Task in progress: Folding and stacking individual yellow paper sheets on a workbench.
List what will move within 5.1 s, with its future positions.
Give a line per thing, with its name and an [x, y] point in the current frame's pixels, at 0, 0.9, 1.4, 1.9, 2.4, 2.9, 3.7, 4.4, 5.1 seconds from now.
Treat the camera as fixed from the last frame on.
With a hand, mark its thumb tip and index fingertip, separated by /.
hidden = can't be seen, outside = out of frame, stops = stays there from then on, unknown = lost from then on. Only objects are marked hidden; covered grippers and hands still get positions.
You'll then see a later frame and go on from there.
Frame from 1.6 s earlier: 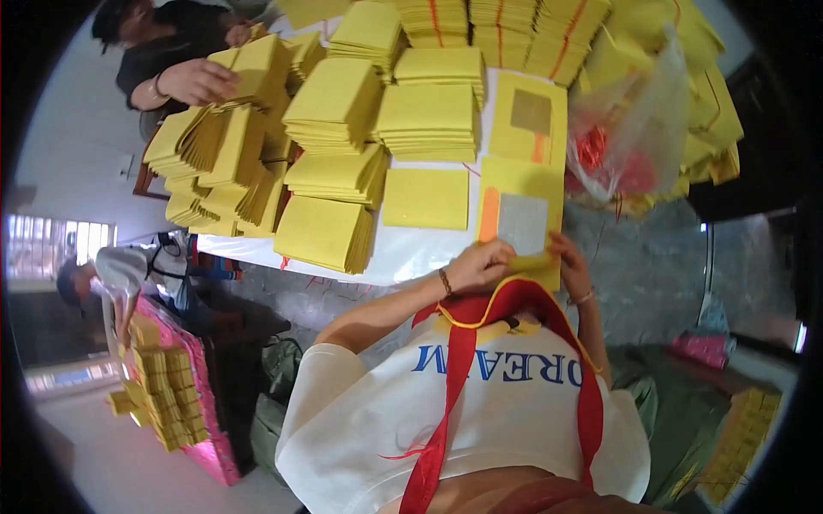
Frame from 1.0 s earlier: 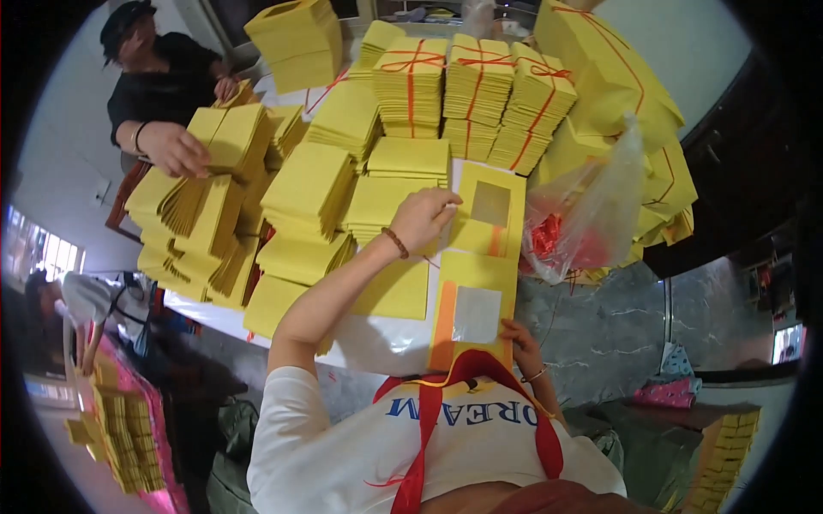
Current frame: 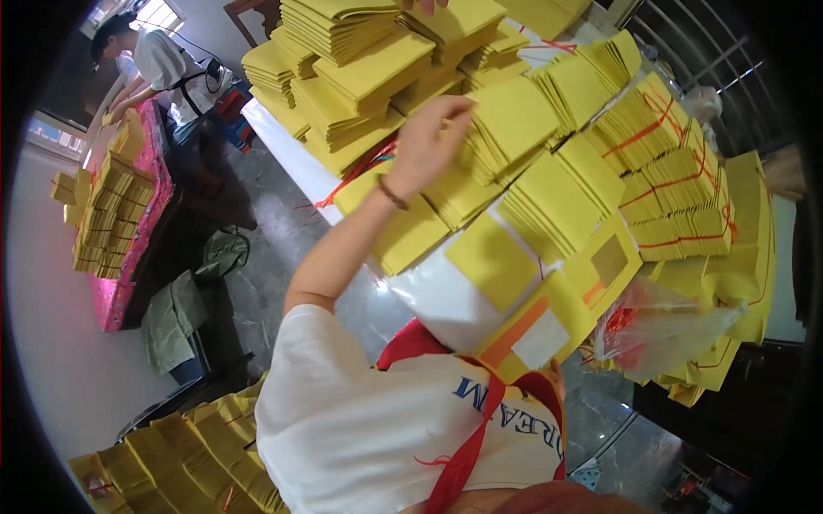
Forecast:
green-handled scissors: hidden hidden [383, 167] [383, 167] [372, 170] [361, 191] [326, 167] outside hidden
stack of folded yellow papers: [396, 229] [396, 229] [396, 229] [396, 229] [396, 229] [390, 252] stops
bunch of red ribbon ties: [370, 159] [401, 138] [404, 139] [399, 139] [385, 149] [368, 167] [358, 188] stops
yellow paper sheets with silver foil and orange stripes: hidden hidden hidden [547, 340] [535, 336] [535, 334] [532, 329] stops
left hand: [476, 126]/[475, 114] [418, 111]/[425, 123] [369, 196]/[380, 187] [365, 198]/[381, 178] [352, 195]/[359, 179] [344, 221]/[350, 209] [303, 172]/[297, 164] [283, 4]/[291, 11] [358, 123]/[362, 128]

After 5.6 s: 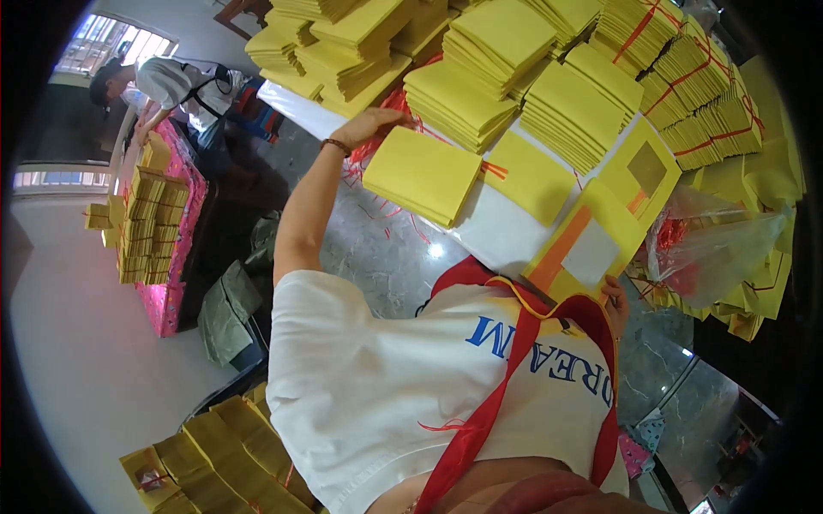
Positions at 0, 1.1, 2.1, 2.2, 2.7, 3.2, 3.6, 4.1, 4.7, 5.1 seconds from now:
bunch of red ribbon ties: [381, 128] [392, 109] stops
left hand: [400, 113]/[412, 121] [437, 240]/[443, 243] [548, 246]/[545, 224] [546, 250]/[545, 226] [564, 286]/[579, 271] [566, 278]/[569, 270] [563, 260]/[560, 263] stops
right hand: [602, 295]/[603, 292] [595, 297]/[595, 291] [594, 294]/[595, 286] [593, 293]/[596, 284] [593, 293]/[598, 278] [589, 290]/[599, 277] [589, 291]/[599, 277] [590, 294]/[601, 274] stops

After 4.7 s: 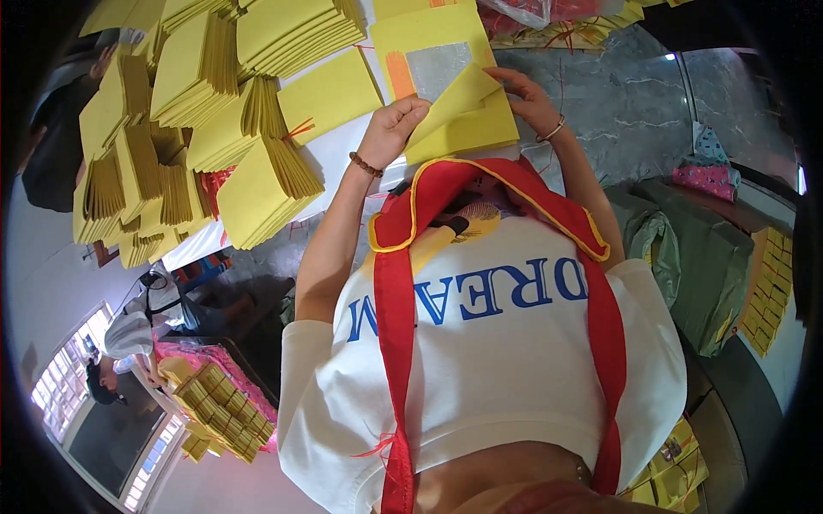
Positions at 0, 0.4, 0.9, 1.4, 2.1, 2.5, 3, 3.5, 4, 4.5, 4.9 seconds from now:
stack of folded yellow papers: [265, 191] [265, 191] [265, 191] [265, 191] [265, 191] [265, 191] [258, 184] [257, 187] [250, 186] [235, 195] [237, 186]
yellow paper sheets with silver foil and orange stripes: [438, 72] [439, 73] [439, 78] [437, 75] [443, 76] [451, 75] [459, 76] [462, 75] [451, 78] [450, 82] [441, 73]
left hand: [423, 112]/[433, 113] [424, 114]/[434, 114] [431, 118]/[434, 98] [441, 113]/[438, 110] [433, 119]/[432, 118] [267, 255]/[292, 234] [243, 216]/[268, 210] [256, 202]/[256, 206] [243, 204]/[242, 214] [229, 230]/[217, 238] [454, 144]/[464, 115]
right hand: [496, 99]/[485, 72] [497, 101]/[485, 73] [495, 108]/[484, 73] [494, 104]/[489, 70] [517, 78]/[496, 70] [513, 80]/[497, 77] [515, 87]/[505, 79] [518, 90]/[510, 81] [503, 94]/[498, 84] [499, 96]/[494, 84] [492, 85]/[487, 76]

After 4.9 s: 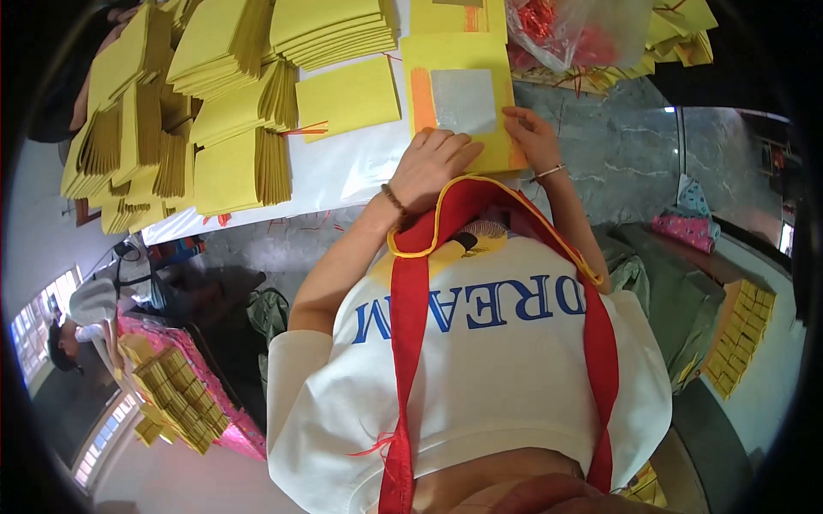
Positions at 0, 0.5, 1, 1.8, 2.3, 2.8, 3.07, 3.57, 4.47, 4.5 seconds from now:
yellow paper sheets with silver foil and orange stripes: [462, 100] [463, 102] [464, 100] [451, 93] stops
left hand: [463, 171]/[479, 145] [455, 138]/[458, 138] [473, 162]/[469, 145] [470, 110]/[465, 108] [457, 110]/[466, 113] [454, 108]/[462, 112] [455, 113]/[465, 115] [458, 115]/[466, 116] [461, 111]/[452, 95] [459, 111]/[449, 95]
right hand: [506, 120]/[502, 111] [517, 116]/[513, 104] [507, 134]/[513, 101] [476, 129]/[484, 104] [494, 122]/[495, 101] [514, 115]/[507, 100] [500, 123]/[493, 109] [506, 115]/[491, 109] [472, 152]/[472, 124] [474, 153]/[472, 125]

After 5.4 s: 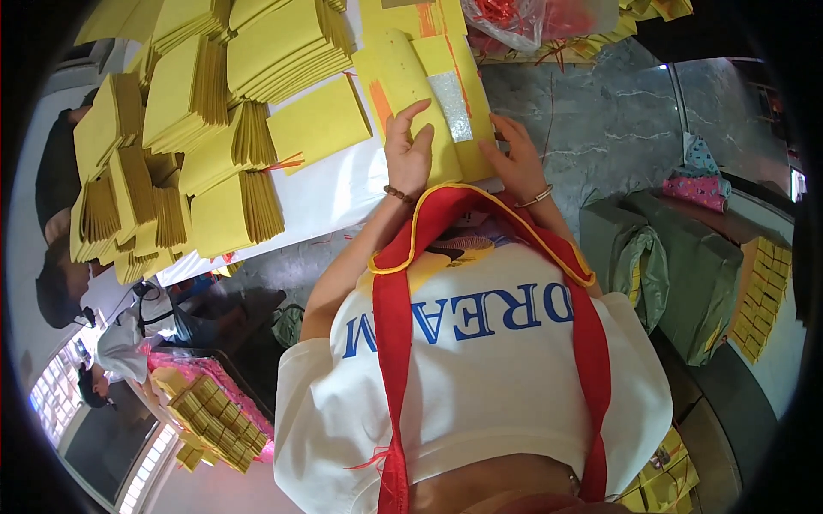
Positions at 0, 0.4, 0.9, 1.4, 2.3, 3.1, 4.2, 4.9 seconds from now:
yellow paper sheets with silver foil and orange stripes: [409, 95] [413, 97] [416, 99] [420, 100] [433, 85] [411, 95] [429, 92] [426, 60]
left hand: [427, 129]/[423, 107] [435, 122]/[431, 112] [430, 120]/[429, 114] [443, 120]/[402, 88] [400, 136]/[397, 109] [345, 138]/[295, 67] [361, 101]/[346, 68] [421, 130]/[404, 101]
right hand: [481, 145]/[490, 117] [467, 153]/[470, 128] [467, 148]/[460, 130] [473, 110]/[456, 104] [477, 127]/[472, 94] [493, 75]/[489, 57] [492, 54]/[486, 26] [460, 75]/[458, 60]

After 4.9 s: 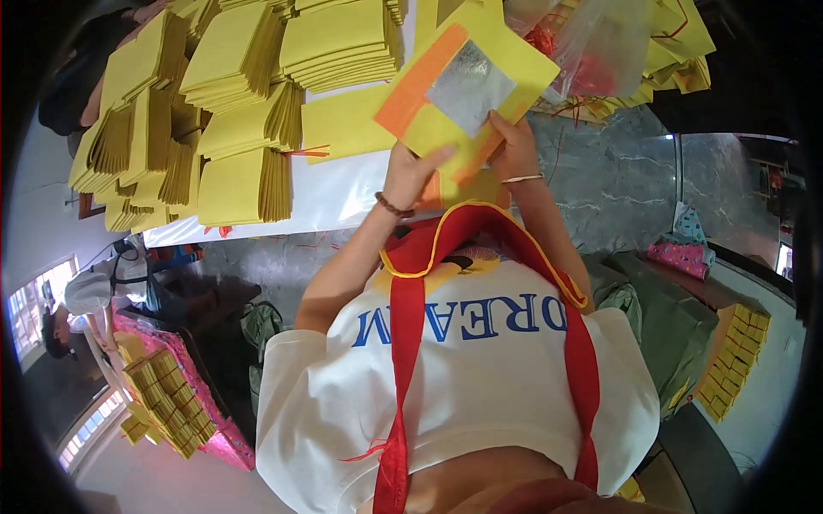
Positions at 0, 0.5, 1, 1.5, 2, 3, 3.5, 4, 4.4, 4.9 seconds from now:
yellow paper sheets with silver foil and orange stripes: [468, 89] [463, 146] [460, 147] [459, 130] [457, 130] [455, 121] [455, 110] [455, 107] [456, 118] [454, 111]
left hand: [451, 150]/[440, 121] [418, 163]/[439, 151] [429, 181]/[437, 166] [426, 142]/[420, 148] [425, 137]/[421, 141] [479, 162]/[483, 122] [461, 152]/[465, 115] [450, 156]/[456, 125] [448, 169]/[456, 140] [451, 146]/[456, 125]
right hand: [494, 109]/[494, 95] [500, 144]/[491, 124] [505, 187]/[499, 166] [503, 147]/[504, 134] [498, 147]/[501, 133] [495, 147]/[499, 135] [450, 165]/[462, 129] [444, 166]/[454, 124] [535, 133]/[551, 110] [541, 142]/[545, 125]

